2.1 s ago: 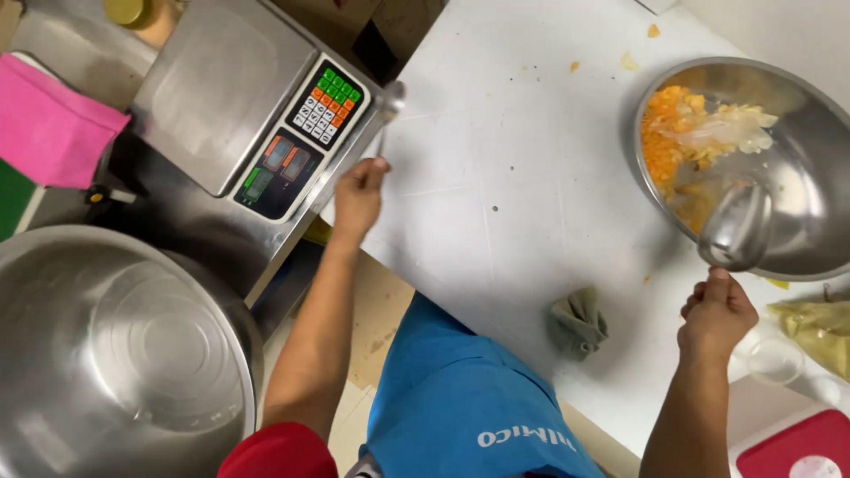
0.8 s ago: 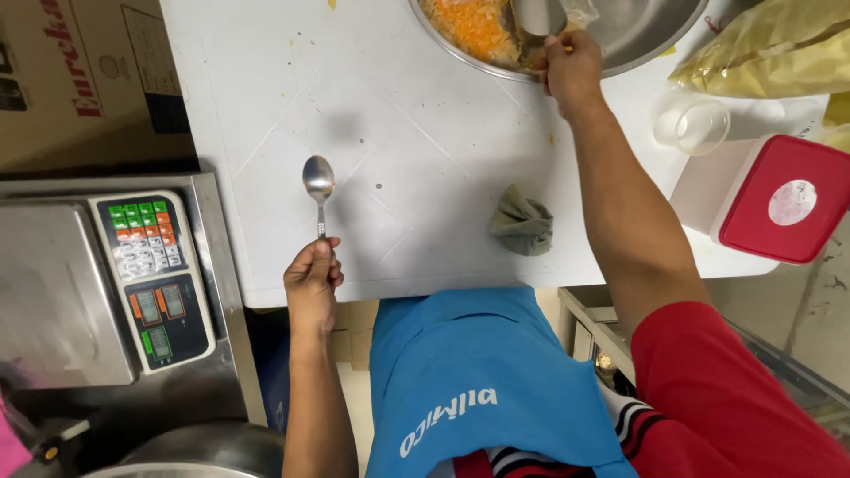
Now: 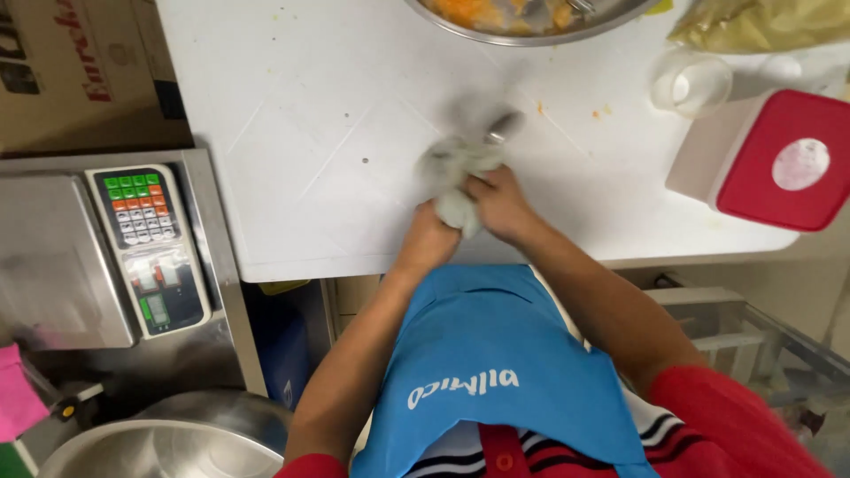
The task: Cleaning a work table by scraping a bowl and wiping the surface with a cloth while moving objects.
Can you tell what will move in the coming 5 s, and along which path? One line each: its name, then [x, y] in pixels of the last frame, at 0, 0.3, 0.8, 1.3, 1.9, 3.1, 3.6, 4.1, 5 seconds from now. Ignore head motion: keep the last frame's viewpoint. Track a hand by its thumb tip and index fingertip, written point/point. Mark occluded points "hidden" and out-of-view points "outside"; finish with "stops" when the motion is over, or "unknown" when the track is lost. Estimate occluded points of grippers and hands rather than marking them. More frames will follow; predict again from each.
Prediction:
metal spoon: [489, 139] [475, 93] [470, 93] [411, 110] [281, 231] [111, 235] [112, 283] [147, 270] [186, 166]
gray-green cloth: [456, 179] [428, 162] [437, 162] [443, 178] [437, 273] [283, 268] [331, 69] [298, 27] [236, 207]
left hand: [460, 210]/[463, 211] [430, 202]/[440, 193] [437, 209]/[438, 182] [413, 192]/[395, 165] [292, 230]/[305, 220] [130, 246]/[141, 244] [123, 293]/[133, 280] [151, 291]/[165, 279] [207, 226]/[198, 215]
right hand: [459, 171]/[452, 165] [437, 153]/[427, 164] [436, 158]/[432, 144] [450, 168]/[435, 151] [425, 279]/[412, 266] [284, 279]/[266, 275] [317, 79]/[307, 52] [300, 53]/[282, 22] [215, 199]/[210, 196]

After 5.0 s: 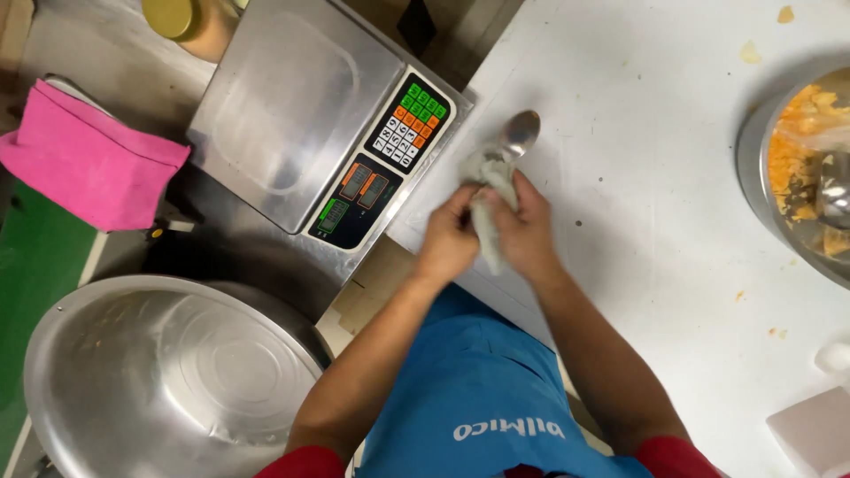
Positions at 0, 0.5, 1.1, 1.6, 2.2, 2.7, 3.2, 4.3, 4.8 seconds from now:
metal spoon: [511, 149] [511, 170] [508, 161] [429, 107] [158, 22] [168, 18] hidden hidden hidden
gray-green cloth: [489, 199] [484, 227] [518, 221] [539, 254] [582, 266] [572, 263] [551, 192] [813, 351] outside
steel bowl with orange food scraps: [813, 173] [813, 173] [813, 173] [813, 173] [813, 173] [813, 173] [813, 173] [817, 179] [757, 164]
left hand: [475, 205]/[480, 193] [487, 228]/[463, 191] [520, 189]/[520, 178] [437, 121]/[447, 116] [162, 48]/[167, 44] [189, 50]/[158, 32] unknown
right hand: [503, 191]/[501, 185] [488, 215]/[479, 207] [521, 222]/[519, 194] [531, 232]/[541, 224] [584, 247]/[588, 245] [573, 244]/[583, 240] [553, 225]/[545, 202] [798, 351]/[825, 348] outside

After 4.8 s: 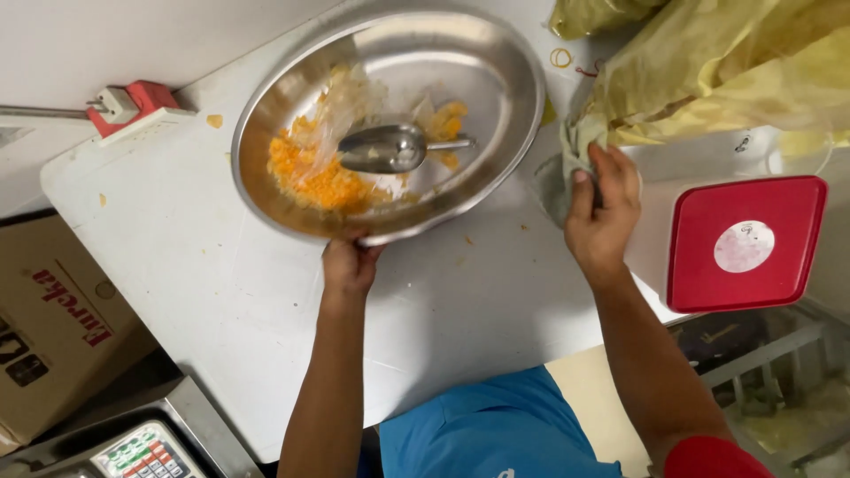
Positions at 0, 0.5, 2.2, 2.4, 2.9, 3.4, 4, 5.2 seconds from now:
gray-green cloth: [580, 153] [531, 91] hidden [315, 152] [463, 134] [484, 202] [459, 252] [427, 340]
steel bowl with orange food scraps: [389, 126] [318, 333] [385, 392] [381, 396] [365, 398] [373, 445] [426, 441] [468, 375]
flat yellow scrap: [547, 113] [547, 113] [547, 113] [292, 177] [277, 207] [277, 207] hidden hidden
left hand: [359, 227]/[357, 216] [318, 416]/[314, 415] [349, 466]/[347, 446] [347, 467]/[344, 450] [353, 470]/[339, 446] outside outside [432, 473]/[433, 457]
right hand: [579, 172]/[589, 146] [523, 124]/[520, 92] unknown

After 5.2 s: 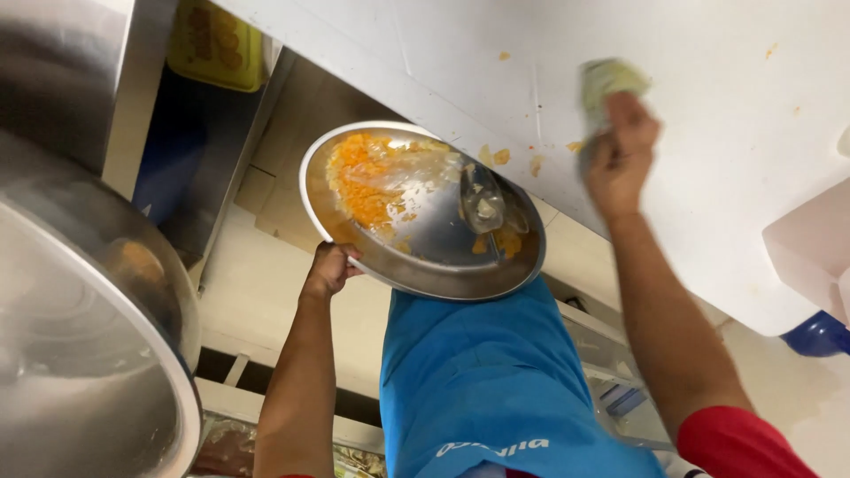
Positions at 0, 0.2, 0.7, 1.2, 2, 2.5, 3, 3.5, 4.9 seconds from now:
gray-green cloth: [608, 96] [466, 146] [543, 106] [822, 70] outside outside [538, 92] outside [725, 142]
steel bowl with orange food scraps: [422, 211] [418, 197] [417, 192] [407, 198] [383, 180] [397, 194] [389, 214] [387, 226] [384, 238]
flat yellow scrap: hidden hidden hidden hidden [428, 23] [367, 214] stops
left hand: [359, 252]/[360, 241] [366, 240]/[362, 233] [360, 239]/[355, 234] [345, 243]/[348, 233] [341, 222]/[342, 214] [340, 241]/[338, 234] [335, 258]/[335, 246] [336, 265]/[335, 248] [340, 286]/[336, 262]
right hand: [612, 135]/[612, 100] [496, 172]/[477, 150] [554, 145]/[549, 124] [826, 70]/outside outside [728, 36]/[731, 24] [577, 126]/[553, 109] [778, 36]/outside [712, 172]/[728, 140]

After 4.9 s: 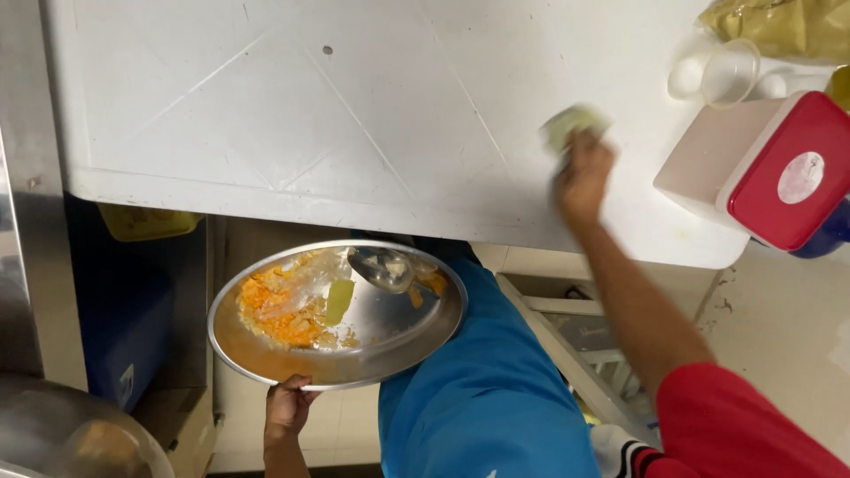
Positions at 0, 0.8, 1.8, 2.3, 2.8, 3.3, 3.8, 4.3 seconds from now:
gray-green cloth: [572, 131] [448, 205] outside outside outside [250, 35] [324, 253] [669, 197]
steel bowl with orange food scraps: [337, 315] [341, 311] [320, 305] [298, 287] [292, 276] [320, 306] [323, 353] [388, 181]
left hand: [308, 375]/[301, 353] [305, 372]/[301, 351] [301, 373]/[296, 353] [298, 332]/[298, 322] [290, 340]/[294, 326] [309, 377]/[305, 364] [309, 427]/[305, 422] [320, 258]/[319, 261]
right hand: [576, 159]/[572, 130] [452, 218]/[444, 207] [621, 17]/outside outside outside [362, 70]/[339, 44] [390, 193]/[356, 182] [600, 180]/[599, 155]

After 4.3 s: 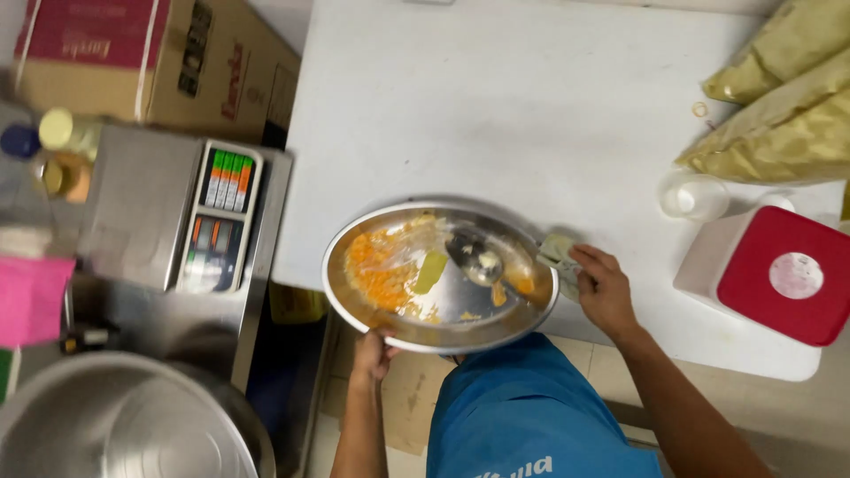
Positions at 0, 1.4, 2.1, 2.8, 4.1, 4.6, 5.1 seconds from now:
gray-green cloth: [562, 260] [611, 202] [650, 141] [650, 141] [623, 178] [620, 220] [630, 224]
steel bowl with orange food scraps: [441, 276] [583, 51] [583, 51] [601, 31] [592, 40] stops
left hand: [393, 328]/[392, 330] [468, 256]/[470, 254] [445, 311]/[436, 307] [415, 341]/[417, 345] [386, 322]/[386, 331] [365, 297]/[365, 300] [394, 298]/[391, 294]
right hand: [579, 269]/[571, 251] [582, 245]/[591, 228] [632, 131]/[638, 121] [621, 111]/[628, 93] [601, 227]/[593, 211] [589, 256]/[589, 242] [633, 254]/[638, 236]

